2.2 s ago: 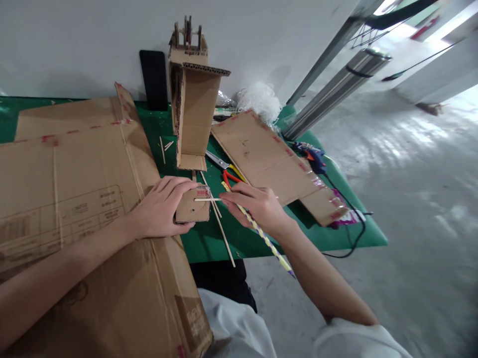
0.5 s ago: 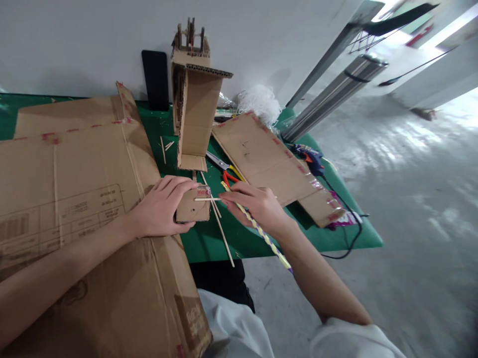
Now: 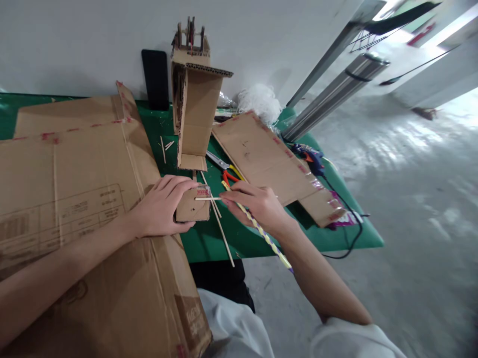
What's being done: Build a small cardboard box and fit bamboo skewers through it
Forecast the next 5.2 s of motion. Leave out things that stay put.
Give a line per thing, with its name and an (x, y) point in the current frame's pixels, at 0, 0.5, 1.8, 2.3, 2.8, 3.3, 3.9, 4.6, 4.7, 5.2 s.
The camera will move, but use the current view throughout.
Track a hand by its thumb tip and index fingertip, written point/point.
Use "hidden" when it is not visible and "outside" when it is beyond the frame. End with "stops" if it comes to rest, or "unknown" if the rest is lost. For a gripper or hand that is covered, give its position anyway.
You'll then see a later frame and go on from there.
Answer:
small cardboard box: (193, 205) (198, 205) (202, 215) (195, 208) (196, 208) (195, 208) (195, 209) (187, 187) (187, 189) (193, 201)
yellow and purple patterned pencil: (258, 227) (257, 224) (260, 235) (263, 245) (260, 244) (261, 245) (260, 242) (268, 226) (265, 231) (265, 243)
bamboo skewer: (220, 199) (222, 196) (222, 203) (223, 213) (221, 213) (221, 213) (221, 213) (234, 196) (231, 204) (222, 211)
left hand: (193, 220)/(199, 186) (197, 237)/(202, 186) (192, 235)/(199, 191) (193, 232)/(194, 189) (193, 231)/(193, 192) (194, 231)/(193, 191) (194, 231)/(193, 191) (168, 174)/(184, 179) (168, 167)/(184, 183) (188, 179)/(188, 179)
right hand: (228, 201)/(222, 199) (228, 198)/(222, 197) (229, 206)/(222, 202) (231, 216)/(223, 212) (228, 216)/(221, 213) (228, 217)/(222, 213) (229, 215)/(223, 214) (238, 201)/(232, 197) (233, 206)/(228, 203) (227, 215)/(219, 213)

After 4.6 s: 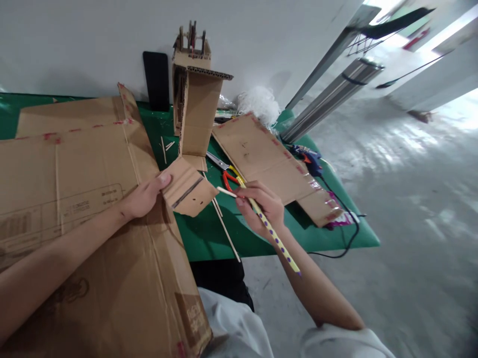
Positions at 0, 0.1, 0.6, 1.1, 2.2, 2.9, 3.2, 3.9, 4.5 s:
small cardboard box: (188, 187) (188, 189) (194, 201) (199, 200) (196, 207) stops
yellow and purple patterned pencil: (267, 225) (264, 230) (263, 242) (261, 239) (256, 234) (258, 234) (259, 239) (260, 249) (259, 250)
bamboo skewer: (235, 196) (230, 204) (222, 211) (221, 209) (221, 203) (222, 203) (222, 207) (222, 214) (221, 214)
left hand: (170, 174)/(185, 179) (169, 167)/(185, 183) (189, 179)/(189, 179) (193, 226)/(196, 179) (183, 225)/(200, 188) stops
right hand: (238, 200)/(232, 197) (233, 206)/(228, 203) (227, 215)/(219, 213) (224, 212)/(216, 211) (230, 207)/(218, 201) (230, 208)/(217, 202) (231, 211)/(219, 204) (230, 217)/(219, 211) (228, 217)/(218, 213)

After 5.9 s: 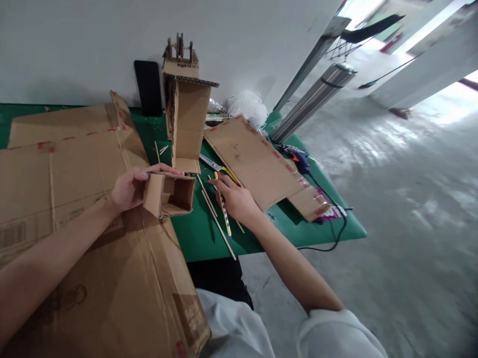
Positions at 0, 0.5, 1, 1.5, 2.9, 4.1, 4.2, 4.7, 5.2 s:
small cardboard box: (170, 195) (167, 200) (167, 196) (165, 198) (163, 195) (162, 196) (163, 196) (185, 195) (191, 199)
yellow and purple patterned pencil: (224, 207) (219, 220) stops
bamboo skewer: (218, 225) (218, 225) (218, 225) (216, 226) (289, 150) (199, 194) (219, 196) (280, 168) (237, 181)
bamboo skewer: (207, 196) (207, 196) (207, 196) (203, 194) (293, 145) (200, 188) (213, 195) (275, 169) (243, 174)
left hand: (147, 177)/(176, 175) (146, 184)/(168, 182) (145, 180)/(162, 177) (144, 182)/(162, 178) (140, 177)/(158, 174) (143, 181)/(158, 177) (144, 182)/(159, 177) (176, 205)/(180, 177) (185, 219)/(190, 185)
right hand: (221, 194)/(210, 182) (225, 194)/(207, 188) (213, 197)/(212, 194) (206, 203)/(212, 201) (243, 185)/(249, 187) (208, 208)/(205, 213) (210, 205)/(204, 206) (238, 184)/(236, 178) (207, 192)/(201, 192)

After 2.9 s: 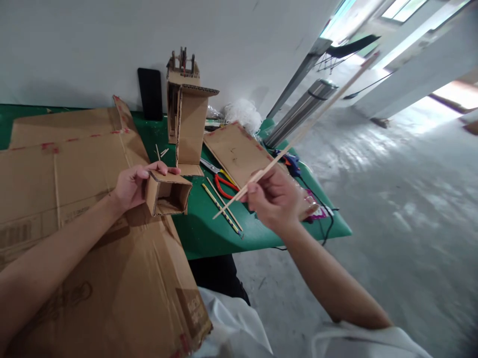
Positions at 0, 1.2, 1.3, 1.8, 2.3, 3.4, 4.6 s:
small cardboard box: (168, 194) (167, 195) (168, 195) (188, 194) (193, 198) stops
bamboo skewer: (284, 152) (207, 192) (225, 192) (277, 169) (246, 178) (246, 205) (217, 193)
bamboo skewer: (287, 148) (206, 186) (219, 192) (272, 170) (248, 174) (246, 206) (214, 178)
left hand: (146, 177)/(164, 174) (150, 180)/(164, 177) (151, 181)/(164, 177) (179, 203)/(183, 177) (187, 217)/(193, 184) (188, 220)/(194, 187) (188, 217)/(190, 184)
right hand: (243, 184)/(248, 186) (210, 207)/(206, 211) (212, 203)/(206, 205) (238, 183)/(236, 179) (210, 191)/(204, 190) (207, 190)/(203, 205) (194, 177)/(195, 184)

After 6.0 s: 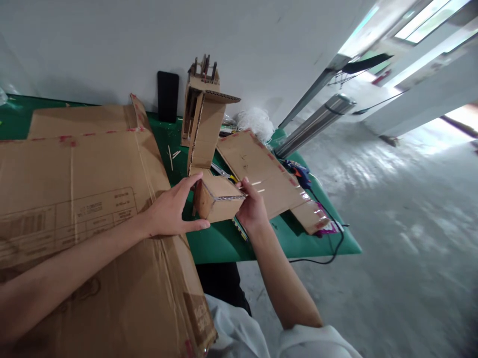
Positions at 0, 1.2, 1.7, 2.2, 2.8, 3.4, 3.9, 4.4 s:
left hand: (208, 226)/(203, 173) (202, 214)/(199, 177) (205, 219)/(201, 178) (206, 217)/(205, 174) (205, 222)/(211, 179) (206, 227)/(213, 184) (204, 224)/(209, 181) (206, 227)/(210, 185)
right hand: (245, 176)/(236, 188) (243, 181)/(234, 180) (241, 182)/(236, 184) (239, 180)/(231, 182) (240, 180)/(231, 182) (241, 184)/(235, 187) (243, 189)/(231, 186) (240, 189)/(231, 188)

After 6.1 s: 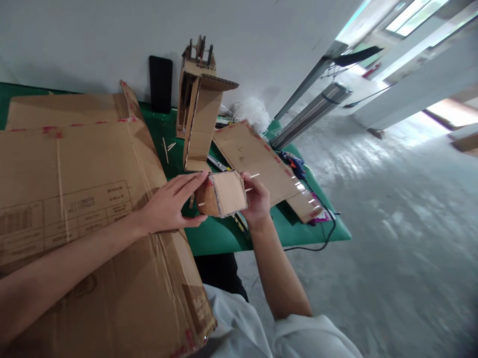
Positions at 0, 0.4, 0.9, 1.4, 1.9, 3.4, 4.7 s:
small cardboard box: (221, 194) (222, 193) (223, 194) (223, 194) (215, 183) (199, 162) (202, 162)
bamboo skewer: (226, 197) (226, 197) (226, 198) (228, 197) (222, 188) (244, 158) (223, 160)
bamboo skewer: (234, 183) (239, 181) (238, 182) (240, 183) (247, 181) (241, 148) (240, 147)
left hand: (203, 215)/(210, 171) (205, 216)/(210, 171) (206, 218)/(209, 183) (204, 218)/(207, 189) (196, 203)/(193, 178) (181, 156)/(195, 164) (185, 164)/(191, 168)
right hand: (245, 176)/(245, 180) (251, 173)/(247, 179) (252, 169)/(244, 180) (251, 176)/(243, 173) (260, 175)/(242, 179) (243, 154)/(228, 162) (242, 151)/(234, 157)

